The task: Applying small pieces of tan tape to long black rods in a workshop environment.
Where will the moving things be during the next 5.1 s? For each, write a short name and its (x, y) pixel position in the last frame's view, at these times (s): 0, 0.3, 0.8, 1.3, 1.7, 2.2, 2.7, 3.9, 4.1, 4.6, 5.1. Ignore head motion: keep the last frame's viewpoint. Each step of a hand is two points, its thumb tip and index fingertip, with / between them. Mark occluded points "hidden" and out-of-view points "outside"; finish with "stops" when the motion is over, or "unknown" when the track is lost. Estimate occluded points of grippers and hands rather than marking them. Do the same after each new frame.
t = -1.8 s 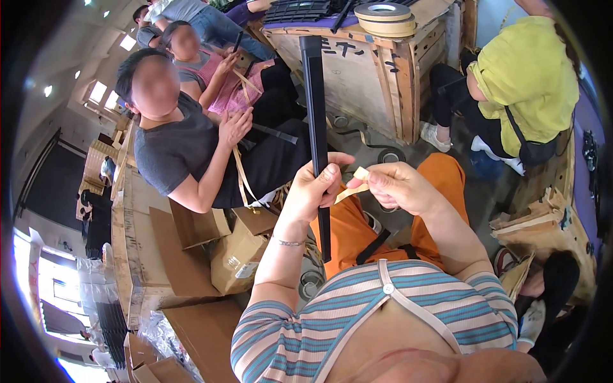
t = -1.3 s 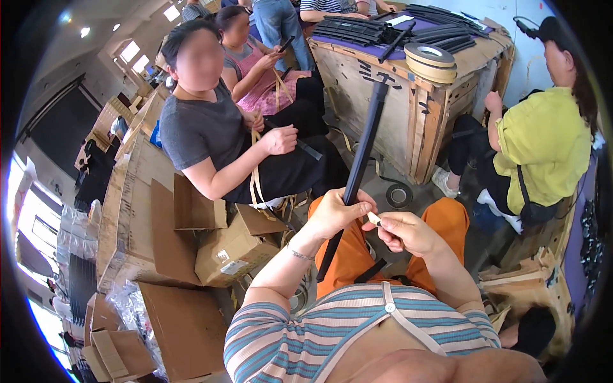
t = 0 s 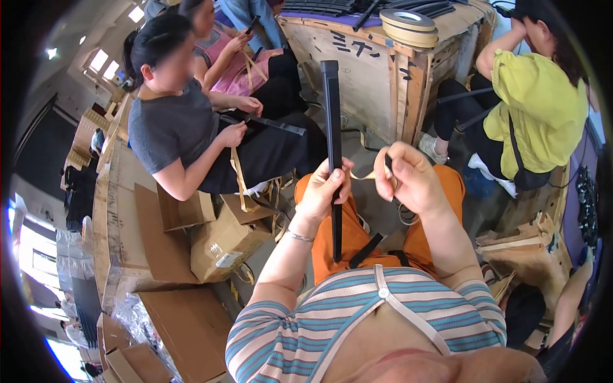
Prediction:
long black rod: (334, 159) (340, 150) (344, 153) (346, 233) (359, 226) (369, 222) (354, 220) (343, 186) stops
black tape strip with tan backing: (372, 175) (382, 151) (369, 137) (384, 219) (392, 217) (399, 209) (399, 205) (362, 172) (361, 172) (377, 163) (369, 153)
left hand: (339, 168)/(351, 163) (337, 149)/(357, 152) (342, 162)/(355, 163) (350, 231)/(357, 238) (362, 224)/(368, 233) (372, 214)/(379, 225) (357, 209)/(362, 222) (341, 189)/(347, 204) (341, 189)/(348, 204) (346, 191)/(348, 205) (361, 189)/(354, 201)
right hand: (400, 160)/(394, 173) (399, 139)/(403, 144) (379, 123)/(383, 128) (384, 192)/(387, 198) (390, 187)/(391, 192) (403, 180)/(401, 184) (406, 172)/(406, 180) (366, 158)/(374, 161) (365, 159)/(374, 162) (363, 160)/(374, 164) (353, 151)/(364, 155)

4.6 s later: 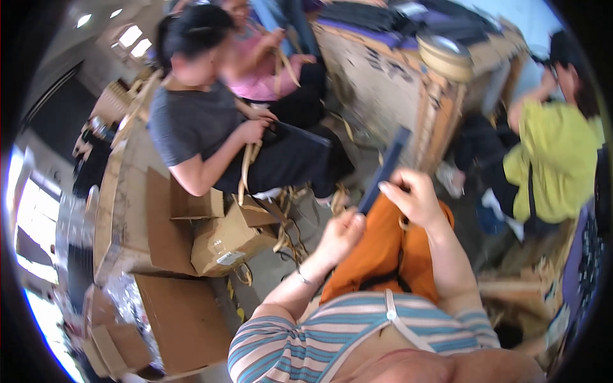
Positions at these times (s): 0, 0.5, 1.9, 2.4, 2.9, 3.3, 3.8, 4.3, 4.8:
long black rod: (363, 210) (364, 206) (349, 205) (336, 206) (335, 207) (340, 209) (342, 209) (344, 209) (353, 204)
black tape strip with tan backing: (397, 191) (392, 181) (388, 194) (393, 194) (397, 192) (394, 194) (366, 197) (359, 193) (368, 184)
left hand: (362, 215)/(361, 228) (377, 215)/(368, 225) (345, 204)/(356, 211) (328, 201)/(344, 216) (320, 195)/(345, 222) (330, 201)/(352, 209) (340, 204)/(348, 219) (337, 195)/(349, 219) (345, 188)/(346, 223)
right hand: (384, 187)/(393, 192) (376, 177)/(386, 182) (394, 197)/(403, 198) (402, 198)/(414, 204) (407, 196)/(422, 204) (404, 198)/(415, 202) (368, 197)/(368, 193) (361, 187)/(359, 190) (372, 171)/(360, 178)

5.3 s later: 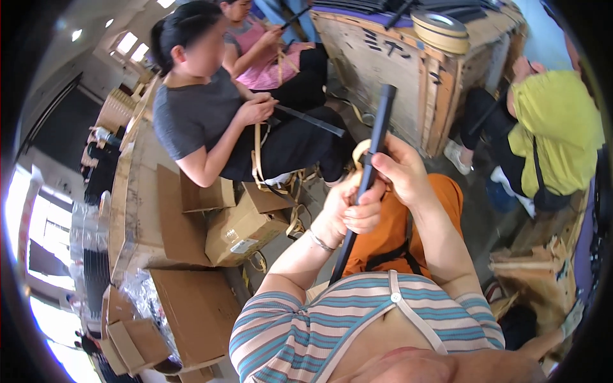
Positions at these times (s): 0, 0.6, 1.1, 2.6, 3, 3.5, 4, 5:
long black rod: (367, 182) (397, 183) (357, 170) (356, 169) (355, 170) (354, 170) (354, 171) (367, 173)
black tape strip with tan backing: (361, 150) (401, 137) (432, 197) (374, 183) (368, 182) (365, 182) (364, 181) (375, 184)
left hand: (363, 168)/(358, 199) (371, 210)/(376, 235) (343, 203)/(350, 220) (354, 185)/(360, 192) (353, 186)/(359, 194) (352, 187)/(358, 193) (353, 188)/(358, 195) (364, 192)/(368, 200)
right hand: (372, 155)/(367, 154) (416, 152)/(406, 144) (524, 261)/(502, 283) (381, 175)/(383, 182) (370, 175)/(372, 177) (363, 176)/(367, 179) (360, 176)/(367, 179) (367, 173)/(366, 176)

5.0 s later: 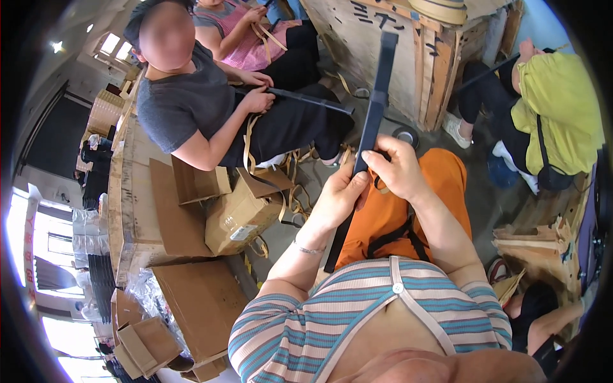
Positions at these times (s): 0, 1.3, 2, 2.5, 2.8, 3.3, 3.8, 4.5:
long black rod: (366, 151) (348, 140) (334, 147) (342, 143) (342, 144) (343, 148) (363, 148) (369, 146)
black tape strip with tan backing: (375, 163) (379, 151) (385, 158) (378, 155) (357, 155) (354, 161) (329, 163) (350, 143)
left hand: (364, 171)/(368, 180) (339, 174)/(353, 183) (325, 185)/(342, 186) (329, 184)/(354, 189) (332, 181)/(354, 186) (327, 181)/(352, 200) (339, 186)/(358, 215) (346, 175)/(354, 199)
right hand: (366, 152)/(364, 155) (384, 151)/(394, 157) (392, 157)/(409, 164) (385, 154)/(393, 151) (360, 158)/(361, 154) (356, 160)/(353, 165) (338, 160)/(333, 161) (370, 152)/(360, 150)

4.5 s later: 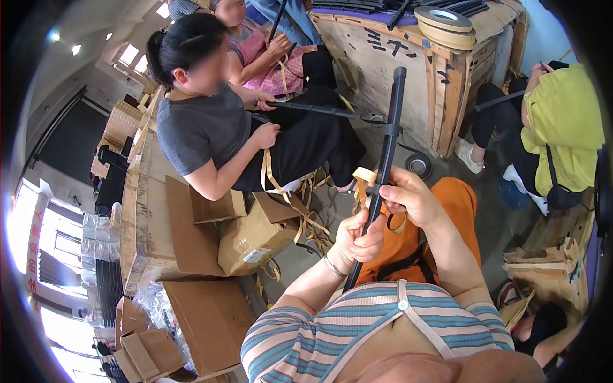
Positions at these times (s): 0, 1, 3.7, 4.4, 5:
long black rod: (382, 180) (325, 164) (382, 154) (383, 153) (389, 155)
black tape strip with tan backing: (365, 178) (371, 228) (388, 203) stops
left hand: (360, 207)/(367, 230) (356, 202)/(352, 205) (367, 212)/(374, 225) (369, 212)/(374, 225) (372, 214)/(377, 226)
right hand: (383, 187)/(374, 185) (382, 233)/(384, 230) (384, 195)/(389, 200) (383, 193)/(390, 200) (387, 197)/(390, 203)

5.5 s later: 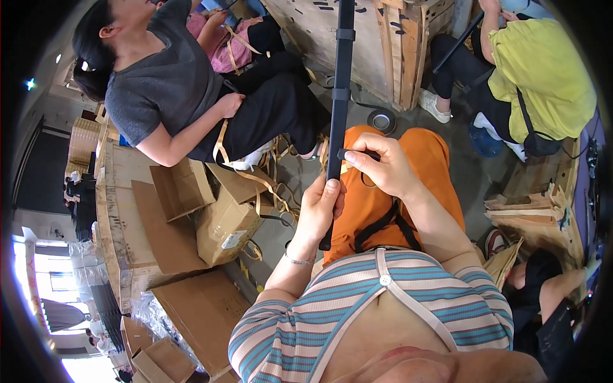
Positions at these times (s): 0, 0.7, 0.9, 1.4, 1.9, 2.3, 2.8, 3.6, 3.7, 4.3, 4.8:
long black rod: (339, 110) (340, 113) (335, 111) (322, 109) (307, 104) (316, 105) (307, 113) (310, 115) (314, 115) (320, 116) (333, 124)
black tape strip with tan backing: (349, 161) (352, 151) (349, 150) (343, 147) (347, 148) (352, 149) (358, 158) (345, 167) (347, 165) (334, 166) (311, 152)
left hand: (333, 178)/(342, 189) (336, 177)/(343, 191) (332, 173)/(342, 190) (331, 174)/(330, 173) (309, 183)/(331, 176) (314, 166)/(328, 169) (307, 177)/(320, 175) (293, 178)/(323, 190) (300, 180)/(329, 188) (303, 177)/(331, 187) (303, 181)/(329, 204)
right hand: (349, 156)/(352, 163) (342, 152)/(347, 156) (339, 150)/(345, 154) (352, 145)/(358, 148) (357, 146)/(363, 151) (360, 148)/(369, 153) (368, 160)/(383, 164) (352, 172)/(364, 171) (351, 164)/(358, 157) (333, 162)/(327, 170) (343, 157)/(319, 153)

